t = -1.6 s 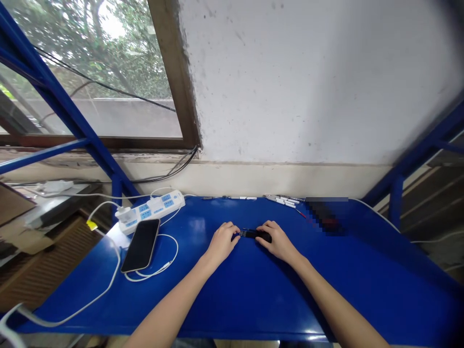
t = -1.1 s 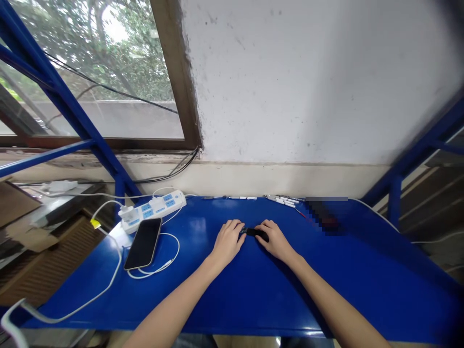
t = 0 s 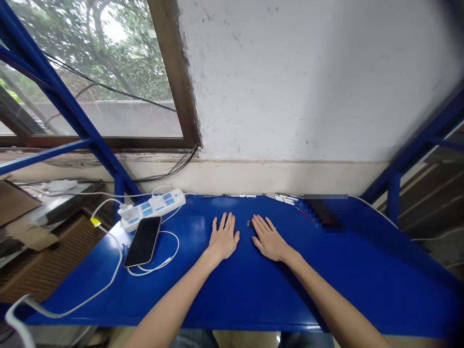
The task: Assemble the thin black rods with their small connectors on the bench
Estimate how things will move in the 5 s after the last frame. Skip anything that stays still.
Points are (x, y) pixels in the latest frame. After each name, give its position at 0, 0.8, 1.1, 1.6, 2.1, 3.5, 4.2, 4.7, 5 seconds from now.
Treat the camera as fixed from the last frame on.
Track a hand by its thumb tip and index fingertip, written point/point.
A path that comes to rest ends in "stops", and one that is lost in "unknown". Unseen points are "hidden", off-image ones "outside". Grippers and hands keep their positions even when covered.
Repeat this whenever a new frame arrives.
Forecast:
bunch of thin black rods: (253, 224) (269, 216) (270, 216) (272, 218) (273, 219) (274, 218) (274, 218) hidden hidden
left hand: (238, 230)/(234, 216) (228, 222)/(223, 211) (229, 223)/(224, 212) (224, 222)/(224, 213) (223, 222)/(224, 212) (218, 222)/(221, 220) (222, 222)/(224, 225) (236, 223)/(238, 225) (239, 219)/(239, 222)
right hand: (252, 237)/(251, 220) (266, 222)/(268, 210) (268, 222)/(269, 211) (268, 221)/(269, 209) (272, 222)/(268, 213) (279, 223)/(276, 221) (277, 223)/(276, 223) (267, 221)/(268, 225) (265, 220)/(264, 223)

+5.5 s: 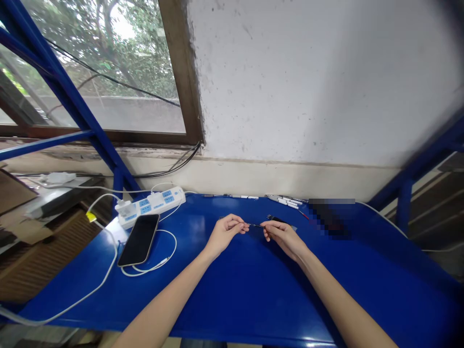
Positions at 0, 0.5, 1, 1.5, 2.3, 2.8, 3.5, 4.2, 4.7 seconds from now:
thin black rod: (261, 226) (261, 228) (260, 234) (256, 238) stops
thin black rod: hidden hidden hidden hidden hidden hidden (277, 229) (263, 225) (260, 223)
left hand: (246, 223)/(243, 223) (247, 225)/(244, 225) (250, 231)/(248, 233) (232, 220)/(235, 220) (218, 223)/(221, 220) (219, 222)/(221, 224) (228, 222)/(231, 225) (239, 219)/(237, 228) (244, 223)/(241, 221)
right hand: (267, 226)/(261, 226) (265, 229)/(260, 228) (260, 234)/(255, 233) (260, 242)/(254, 243) (262, 235)/(257, 234) (279, 228)/(276, 220) (278, 229)/(277, 230) (268, 225)/(265, 227) (271, 221)/(264, 221)

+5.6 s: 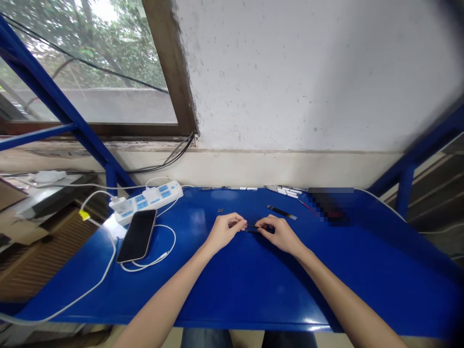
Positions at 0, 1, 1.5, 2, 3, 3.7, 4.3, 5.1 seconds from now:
thin black rod: hidden hidden hidden hidden (278, 215) (264, 217) (260, 214) (258, 223)
left hand: (246, 220)/(246, 224) (218, 215)/(221, 212) (221, 215)/(223, 218) (231, 217)/(233, 220) (236, 219)/(242, 219) (239, 218)/(242, 217) (242, 213)/(240, 216) (247, 221)/(244, 223)
right hand: (260, 228)/(254, 228) (260, 232)/(257, 232) (257, 233)/(252, 232) (271, 218)/(267, 215) (280, 218)/(279, 215) (266, 216)/(266, 220) (270, 211)/(263, 212) (258, 225)/(253, 224)

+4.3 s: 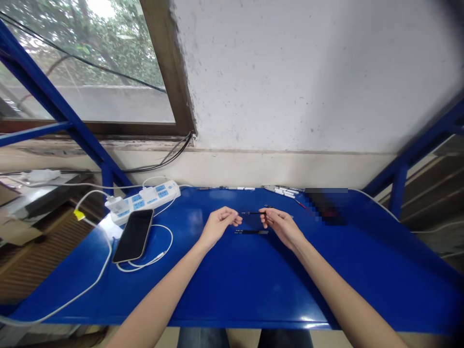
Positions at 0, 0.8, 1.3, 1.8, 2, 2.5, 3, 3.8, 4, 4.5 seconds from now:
thin black rod: (257, 214) (255, 223) (259, 220) (256, 224) (253, 225) (251, 229) stops
left hand: (239, 213)/(237, 216) (244, 221)/(242, 222) (220, 212)/(222, 209) (216, 214)/(221, 210) (216, 214)/(221, 210) (217, 215)/(220, 216) (226, 216)/(228, 219) (228, 218)/(230, 220) stops
right hand: (267, 211)/(260, 211) (255, 225)/(251, 223) (262, 221)/(257, 222) (256, 227)/(251, 224) (253, 233)/(250, 226) (253, 232)/(248, 228) (277, 217)/(276, 211) (277, 217)/(276, 217) stops

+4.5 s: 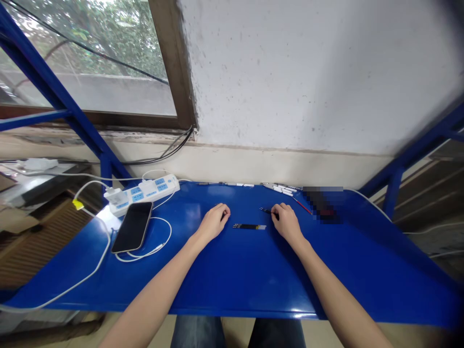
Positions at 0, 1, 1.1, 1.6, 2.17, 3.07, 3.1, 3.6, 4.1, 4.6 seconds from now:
thin black rod: (272, 212) (264, 209) (264, 208) (258, 209) (255, 210) (254, 216) (254, 216) (252, 220) (250, 223) (250, 224)
left hand: (228, 213)/(230, 216) (235, 212)/(234, 210) (235, 211)/(234, 210) (236, 207)/(234, 212) (241, 213)/(238, 211) (219, 204)/(221, 202) (218, 204)/(220, 202) (219, 206)/(221, 209) (230, 210)/(232, 214) (232, 210)/(234, 213)
right hand: (275, 214)/(272, 214) (264, 208)/(265, 212) (266, 208)/(265, 210) (266, 207)/(259, 207) (263, 210)/(256, 209) (259, 218)/(254, 219) (259, 218)/(254, 219) (254, 222)/(250, 220) (252, 228)/(247, 223) (279, 214)/(280, 210)

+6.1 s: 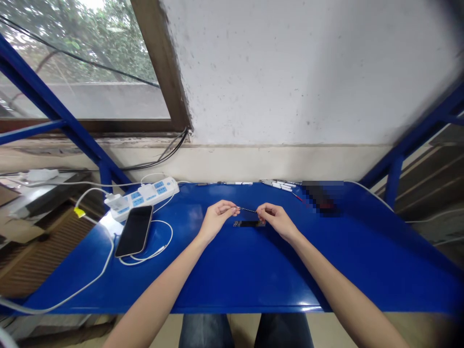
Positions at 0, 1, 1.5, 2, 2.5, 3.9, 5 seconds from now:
bunch of thin black rods: hidden hidden (250, 223) (254, 215) hidden (268, 207) (268, 206)
thin black rod: (252, 211) (255, 217) (251, 220) hidden hidden hidden hidden
left hand: (238, 208)/(235, 207) (234, 210)/(237, 212) (233, 210)/(237, 213) (237, 216)/(241, 210) (247, 228)/(249, 211) (221, 211)/(223, 202) (218, 211)/(221, 213)
right hand: (257, 210)/(258, 214) (261, 216)/(257, 218) (251, 226)/(247, 221) (256, 218)/(252, 213) (247, 230)/(244, 211) (266, 212)/(265, 199) (271, 212)/(270, 210)

